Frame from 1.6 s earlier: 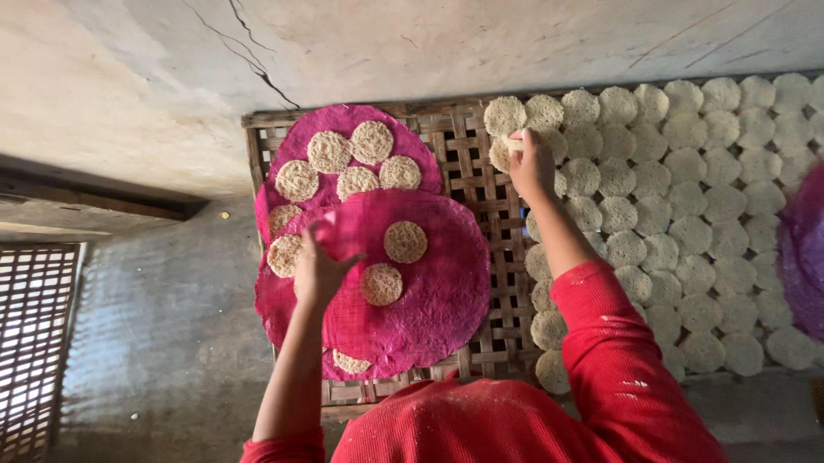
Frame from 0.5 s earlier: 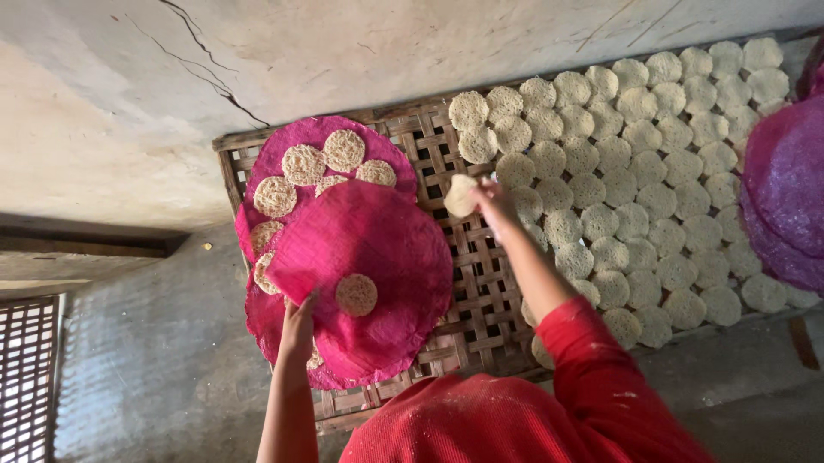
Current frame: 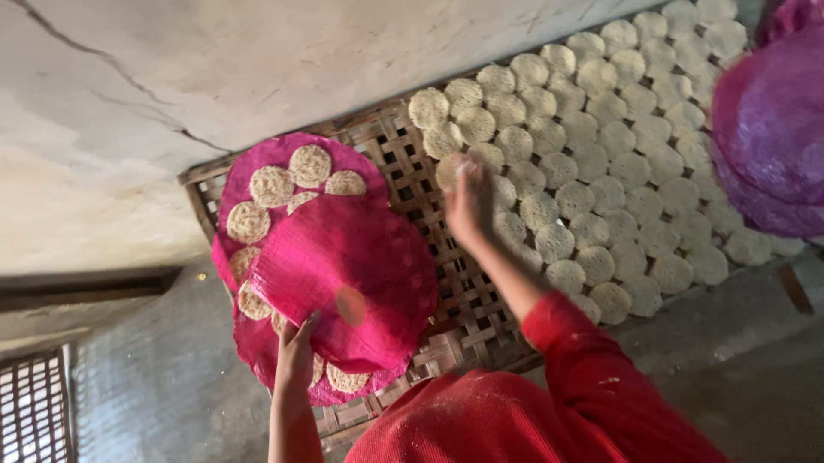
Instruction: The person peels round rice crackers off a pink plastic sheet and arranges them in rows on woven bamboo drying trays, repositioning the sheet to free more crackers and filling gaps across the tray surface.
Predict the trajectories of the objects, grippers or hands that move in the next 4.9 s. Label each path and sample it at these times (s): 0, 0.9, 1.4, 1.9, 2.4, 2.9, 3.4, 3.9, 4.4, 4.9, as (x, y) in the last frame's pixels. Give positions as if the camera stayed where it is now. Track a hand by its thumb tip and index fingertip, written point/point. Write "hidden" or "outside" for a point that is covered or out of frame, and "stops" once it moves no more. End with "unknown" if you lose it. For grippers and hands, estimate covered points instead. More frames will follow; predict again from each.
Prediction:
round pink plastic sheet: (345, 283) (329, 299) (370, 299) (773, 128) (751, 175) (743, 210) stops
round rice cracker: (350, 305) (457, 207) (465, 200) stops
round rice cracker: hidden hidden hidden (381, 289) (381, 289) (379, 282) (464, 240) (473, 236) stops
round rice cracker: hidden hidden hidden (340, 257) (340, 257) (340, 257) (342, 253) (354, 251) (482, 273) (487, 267)
round rice cracker: hidden hidden hidden (384, 329) (384, 329) (384, 329) (384, 329) (384, 329) (383, 322) (417, 339)
left hand: (315, 316)/(316, 305) (294, 335)/(293, 321) (355, 317)/(344, 294) (482, 286)/(475, 261) (362, 277)/(323, 269) (378, 273)/(368, 276) (340, 256)/(327, 236) (361, 251)/(354, 256) (381, 319)/(367, 299) (434, 346)/(429, 338)
right hand: (448, 190)/(448, 167) (463, 212)/(464, 190) (448, 255)/(443, 215) (777, 151)/(769, 151) (738, 194)/(762, 189) (436, 276)/(428, 269) (466, 233)/(463, 219) (450, 262)/(447, 247) (486, 271)/(480, 253) (468, 321)/(453, 321)

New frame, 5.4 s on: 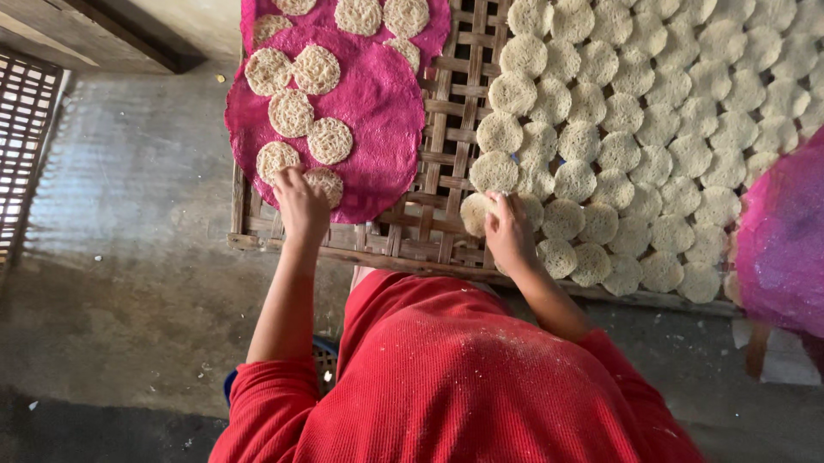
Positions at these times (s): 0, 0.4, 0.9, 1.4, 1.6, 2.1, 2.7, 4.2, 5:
round pink plastic sheet: (326, 125) (326, 125) (326, 125) (326, 125) (326, 125) (332, 135) (360, 147) (339, 106) (315, 99)
round rice cracker: (323, 189) (325, 188) (444, 242) (474, 254) (464, 242) stops
round rice cracker: (268, 72) (268, 72) (268, 72) (268, 72) (268, 72) (268, 72) hidden hidden (357, 66)
round rice cracker: (291, 113) (291, 113) (291, 113) (291, 113) (291, 113) hidden hidden hidden (321, 91)
left hand: (314, 185)/(294, 170) (314, 183)/(306, 188) (422, 265)/(415, 234) (380, 208)/(376, 190) (335, 141)/(326, 117) (321, 71)/(306, 60) (343, 101)/(339, 89) (283, 74)/(290, 69) (293, 93)/(290, 65)
right hand: (487, 214)/(490, 192) (476, 217)/(483, 201) (455, 244)/(448, 242) (480, 255)/(496, 223) (442, 199)/(451, 167) (358, 119)/(356, 101) (375, 88)/(375, 80) (312, 52)/(312, 45) (365, 60)/(352, 45)

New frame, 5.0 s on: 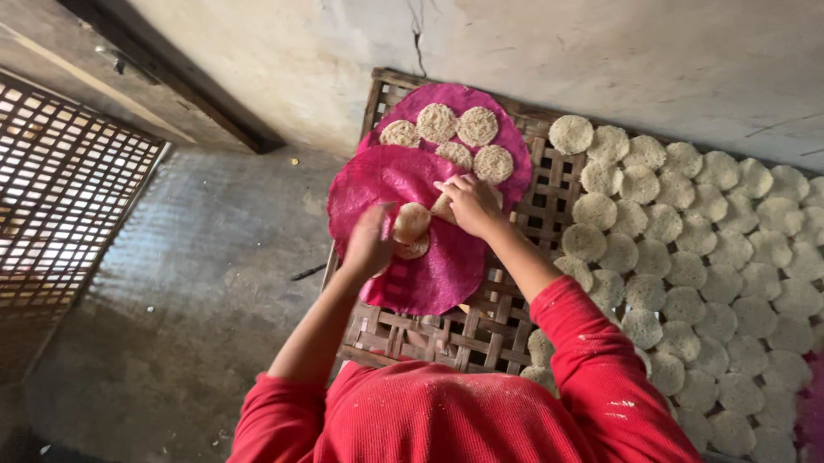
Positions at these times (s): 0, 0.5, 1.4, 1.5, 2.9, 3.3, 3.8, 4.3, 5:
round pink plastic sheet: (406, 229) (409, 228) (406, 226) (414, 223) (421, 240) (419, 238) (417, 239) (419, 235) (410, 228)
round rice cracker: (444, 206) (575, 178) (566, 171) stops
round rice cracker: (411, 223) (404, 234) (433, 230) (422, 242) (557, 205) stops
round rice cracker: (412, 247) (412, 247) hidden hidden (448, 272) (538, 239) stops
round rice cracker: (373, 276) (373, 276) (373, 276) (373, 276) (373, 276) (373, 276) (436, 279) (493, 280) (517, 277)
left hand: (387, 222)/(389, 200) (400, 238)/(405, 222) (412, 263)/(399, 227) (409, 249)/(409, 238) (370, 256)/(352, 228) (351, 246)/(348, 241) (367, 251)/(371, 253) (356, 256)/(368, 246) (360, 260)/(371, 245)
right hand: (452, 200)/(443, 187) (568, 177)/(571, 167) (427, 236)/(425, 225) (422, 246)/(423, 232) (457, 268)/(457, 266) (543, 239)/(549, 240) (511, 239)/(530, 230) (505, 284)/(505, 272) (496, 271)/(528, 251)

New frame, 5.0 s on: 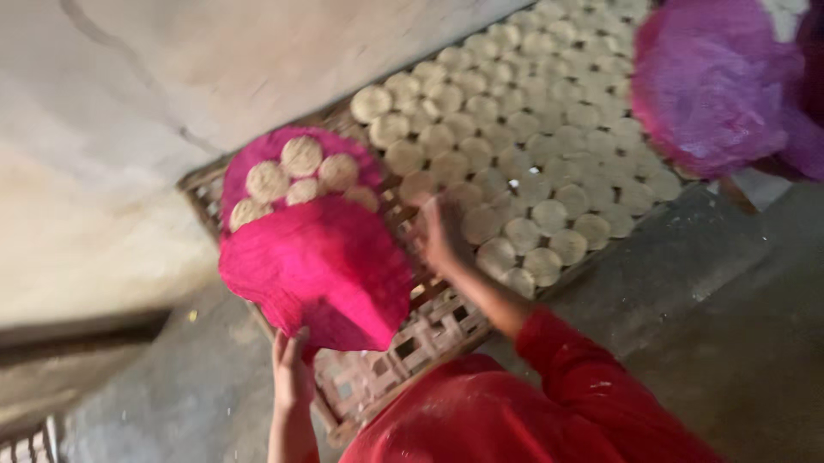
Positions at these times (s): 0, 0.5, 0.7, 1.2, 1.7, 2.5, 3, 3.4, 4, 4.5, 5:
round pink plastic sheet: (319, 270) (508, 184) (642, 131) (702, 102) (674, 84) (766, 84) hidden hidden hidden hidden hidden
round rice cracker: (362, 198) (362, 198) (362, 198) (362, 198) (362, 198) (362, 198) (362, 198) (351, 204) (448, 192) (451, 248) (455, 249)
round rice cracker: hidden (353, 250) (353, 250) (353, 250) (353, 250) (353, 250) (353, 250) (349, 250) (354, 255) (352, 278) (451, 297)
left hand: (305, 331)/(303, 312) (457, 267)/(447, 242) (442, 263)/(432, 247) (473, 238)/(466, 223) (472, 242)/(458, 227) (438, 257)/(429, 246) (336, 258)/(320, 238) (339, 245)/(329, 228) (347, 256)/(348, 245) (359, 273)/(354, 271) (350, 293)/(343, 274)
right hand: (405, 238)/(411, 204) (595, 143)/(589, 147) (741, 101)/(737, 106) (744, 69)/(803, 24) (727, 96)/(776, 104) (810, 89)/(820, 89) (377, 211)/(371, 200) (335, 195)/(335, 189) (441, 181)/(446, 175) (458, 244)/(459, 227) (464, 289)/(455, 282)

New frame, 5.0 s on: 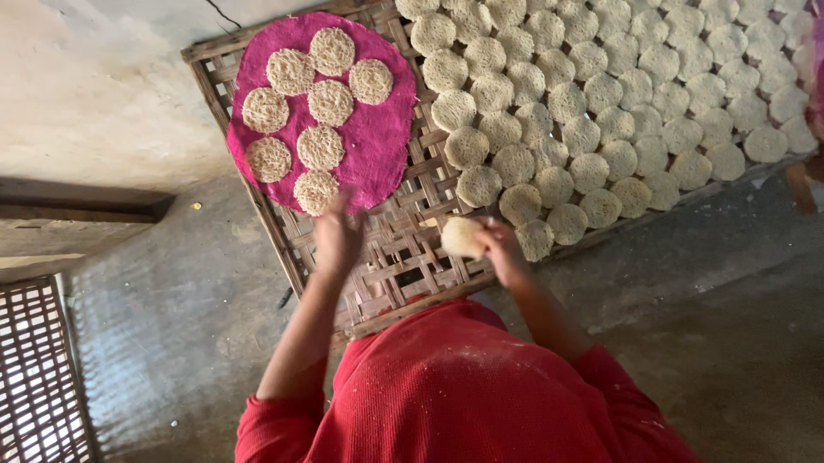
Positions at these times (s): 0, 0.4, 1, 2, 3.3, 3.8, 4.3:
round pink plastic sheet: (323, 113) (323, 113) (329, 116) (372, 202) (377, 200) (385, 203) (364, 188)
round rice cracker: (462, 237) (485, 222) (492, 223) stops
round rice cracker: (315, 192) (317, 190) (325, 189) (437, 262) (505, 264) (500, 256) (495, 248)
round rice cracker: (332, 50) (332, 50) (332, 50) (332, 50) (332, 50) (332, 50) (324, 124)
left hand: (359, 212)/(354, 191) (319, 195)/(295, 180) (322, 188)/(303, 180) (381, 262)/(383, 248) (318, 237)/(314, 220) (314, 177)/(298, 166) (296, 159)/(297, 157)
right hand: (477, 232)/(469, 223) (488, 226)/(496, 202) (421, 242)/(420, 228) (443, 266)/(443, 257) (515, 264)/(524, 252) (454, 217)/(462, 200) (325, 140)/(324, 133)

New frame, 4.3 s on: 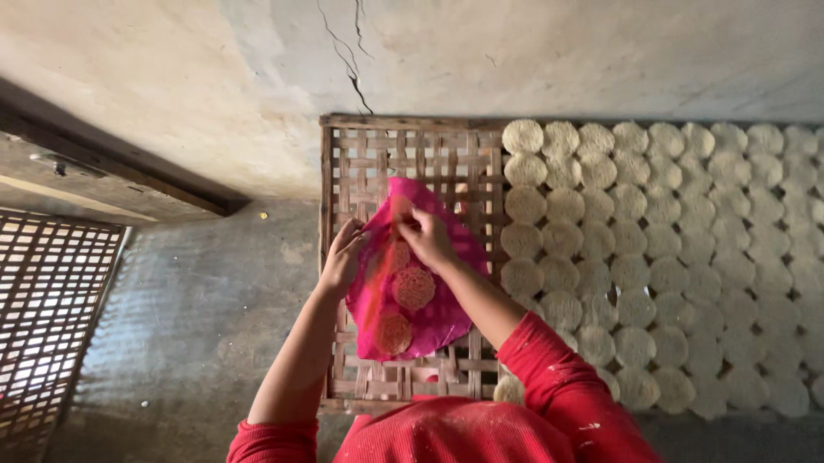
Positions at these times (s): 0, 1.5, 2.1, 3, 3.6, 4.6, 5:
round pink plastic sheet: (415, 277) (396, 247) (389, 245) (392, 241) (363, 234) (361, 250) (385, 247)
round rice cracker: (403, 211) (481, 140) stops
round rice cracker: hidden (424, 210) (488, 175) stops
round rice cracker: (448, 254) (448, 254) (448, 254) (417, 197) (485, 206) stops
round rice cracker: (378, 325) (378, 325) (378, 325) (378, 325) (378, 325) (481, 241) (482, 239)
round rice cracker: (397, 255) (397, 255) (397, 255) (397, 255) (397, 255) (397, 255) (417, 236)
left hand: (368, 233)/(370, 232) (320, 248)/(324, 236) (315, 221)/(306, 215) (352, 208)/(362, 206) (307, 264)/(313, 262) (307, 262)/(309, 261) (360, 256)/(372, 246)
right hand: (398, 225)/(400, 218) (443, 204)/(440, 201) (499, 141)/(503, 131) (422, 195)/(426, 204) (482, 207)/(496, 185) (493, 235)/(497, 223) (391, 250)/(395, 236)

